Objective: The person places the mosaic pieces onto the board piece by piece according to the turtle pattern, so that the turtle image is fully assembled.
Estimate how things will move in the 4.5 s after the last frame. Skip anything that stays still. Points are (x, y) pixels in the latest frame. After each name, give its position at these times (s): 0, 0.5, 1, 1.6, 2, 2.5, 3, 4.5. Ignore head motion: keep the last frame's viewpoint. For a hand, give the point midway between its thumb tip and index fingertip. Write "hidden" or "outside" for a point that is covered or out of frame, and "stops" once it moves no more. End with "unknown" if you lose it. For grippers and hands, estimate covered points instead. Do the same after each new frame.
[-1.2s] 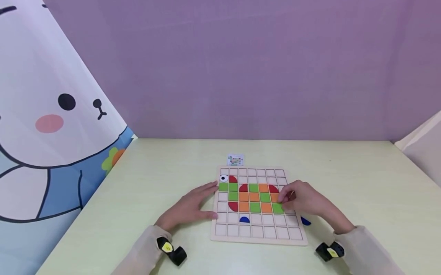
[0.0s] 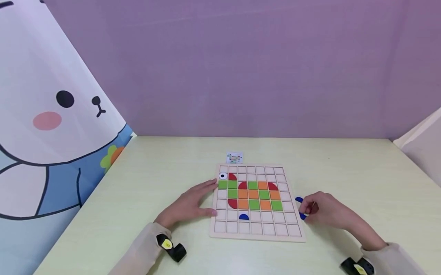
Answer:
blue semicircle tile: (303, 216) (303, 215) (302, 211) (298, 201) (289, 194) (285, 194) stops
right hand: (303, 220) (301, 220) (301, 214) (296, 202) (288, 195) (283, 195) (283, 195) (300, 204)

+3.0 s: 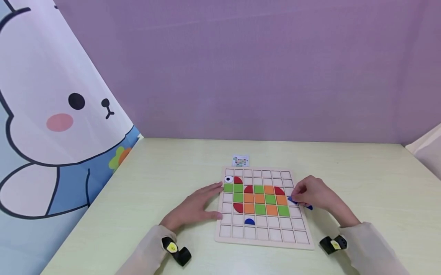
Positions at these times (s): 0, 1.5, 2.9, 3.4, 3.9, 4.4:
blue semicircle tile: (309, 207) (308, 207) (296, 216) (289, 220) (285, 224) (286, 225)
right hand: (290, 200) (308, 209) (294, 218) (287, 222) (283, 223) (283, 224)

